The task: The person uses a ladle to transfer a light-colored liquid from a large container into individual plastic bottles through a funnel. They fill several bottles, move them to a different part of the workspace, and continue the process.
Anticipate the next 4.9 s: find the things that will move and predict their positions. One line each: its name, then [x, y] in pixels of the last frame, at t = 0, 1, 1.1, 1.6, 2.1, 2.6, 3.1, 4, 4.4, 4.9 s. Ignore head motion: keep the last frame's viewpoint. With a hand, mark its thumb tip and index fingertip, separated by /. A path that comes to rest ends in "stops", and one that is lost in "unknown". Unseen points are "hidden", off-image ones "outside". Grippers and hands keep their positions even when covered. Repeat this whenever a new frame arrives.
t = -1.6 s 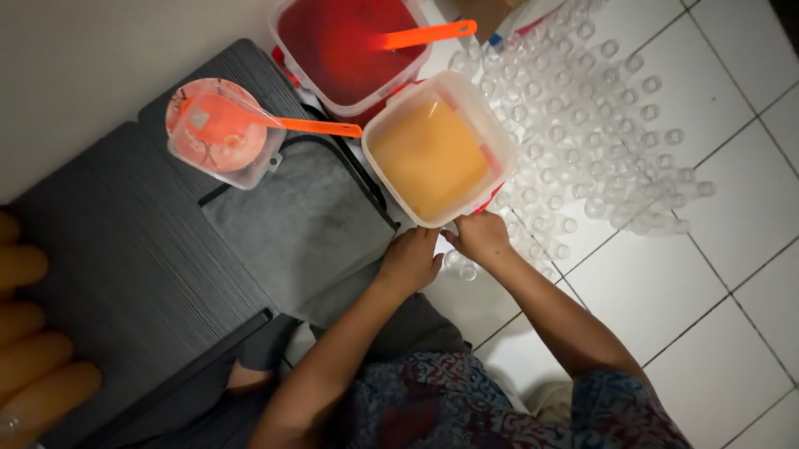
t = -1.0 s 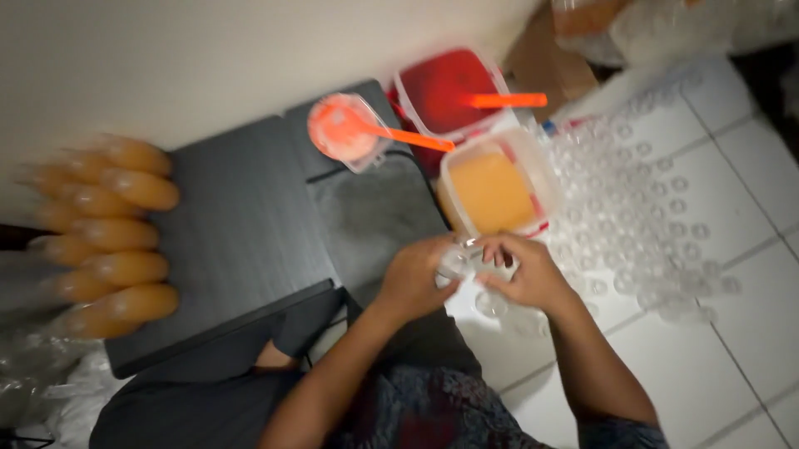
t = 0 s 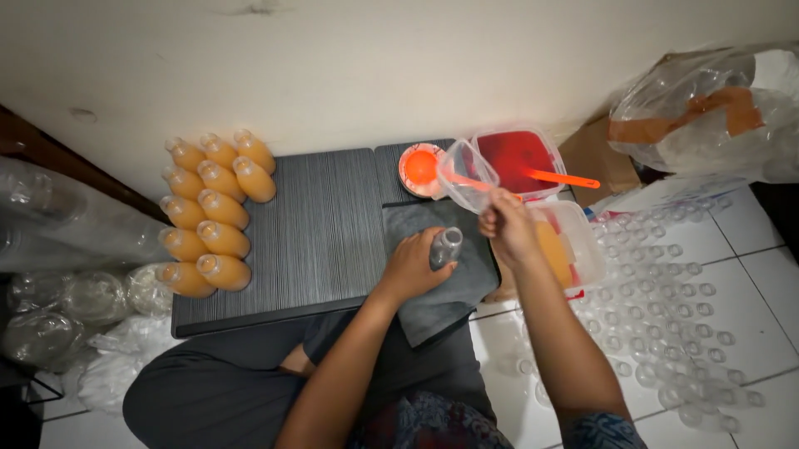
clear square funnel: [468, 176] [462, 227] [463, 227] [473, 231] stops
orange plastic ladle: [459, 180] [459, 180] [459, 180] [514, 173] [558, 248] [552, 242] [551, 243] [579, 252] [610, 250] [539, 256]
left hand: [453, 269]/[444, 230] [455, 269]/[440, 242] [455, 269]/[439, 240] [456, 270]/[443, 241] [461, 268]/[453, 233] [469, 267]/[460, 226] [467, 269]/[458, 226] [465, 268]/[456, 230] [465, 269]/[457, 233] [464, 273]/[452, 241]
right hand: [494, 193]/[492, 202] [488, 195]/[483, 205] [476, 188]/[478, 193] [531, 171]/[518, 165] [563, 243]/[554, 247] [550, 241]/[547, 244] [549, 242]/[544, 246] [600, 248]/[579, 251] [642, 248]/[608, 248] [565, 262]/[540, 253]

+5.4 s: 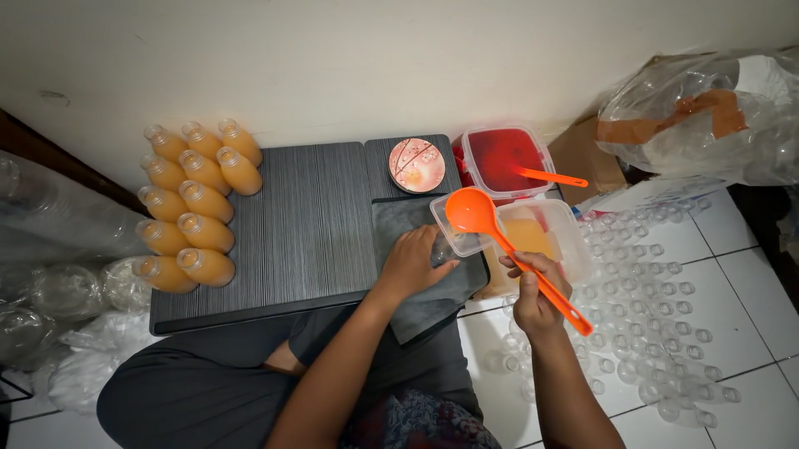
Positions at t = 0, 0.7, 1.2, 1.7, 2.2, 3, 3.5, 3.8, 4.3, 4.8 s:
orange plastic ladle: [513, 254] [504, 267] [582, 254] [549, 243] [547, 253] [565, 251] [578, 254] [536, 257] [522, 259] [518, 261]
right hand: [526, 268]/[515, 256] [510, 296]/[499, 279] [603, 292]/[591, 263] [555, 234]/[549, 245] [547, 236]/[546, 259] [579, 253]/[565, 253] [611, 268]/[583, 258] [559, 270]/[539, 260] [533, 273]/[523, 264] [523, 280]/[516, 269]

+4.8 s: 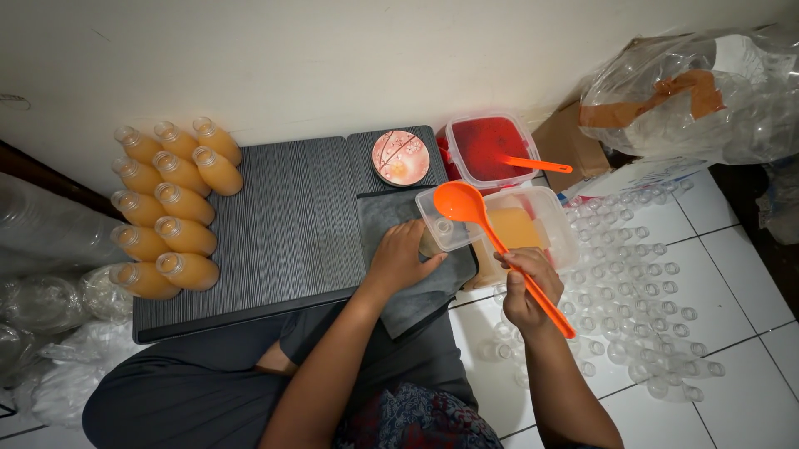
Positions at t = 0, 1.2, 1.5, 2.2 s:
orange plastic ladle: [503, 251] [525, 239] [527, 241] [528, 246]
right hand: [509, 269]/[502, 259] [525, 236]/[524, 236] [522, 231]/[524, 243] [534, 237]/[528, 250]

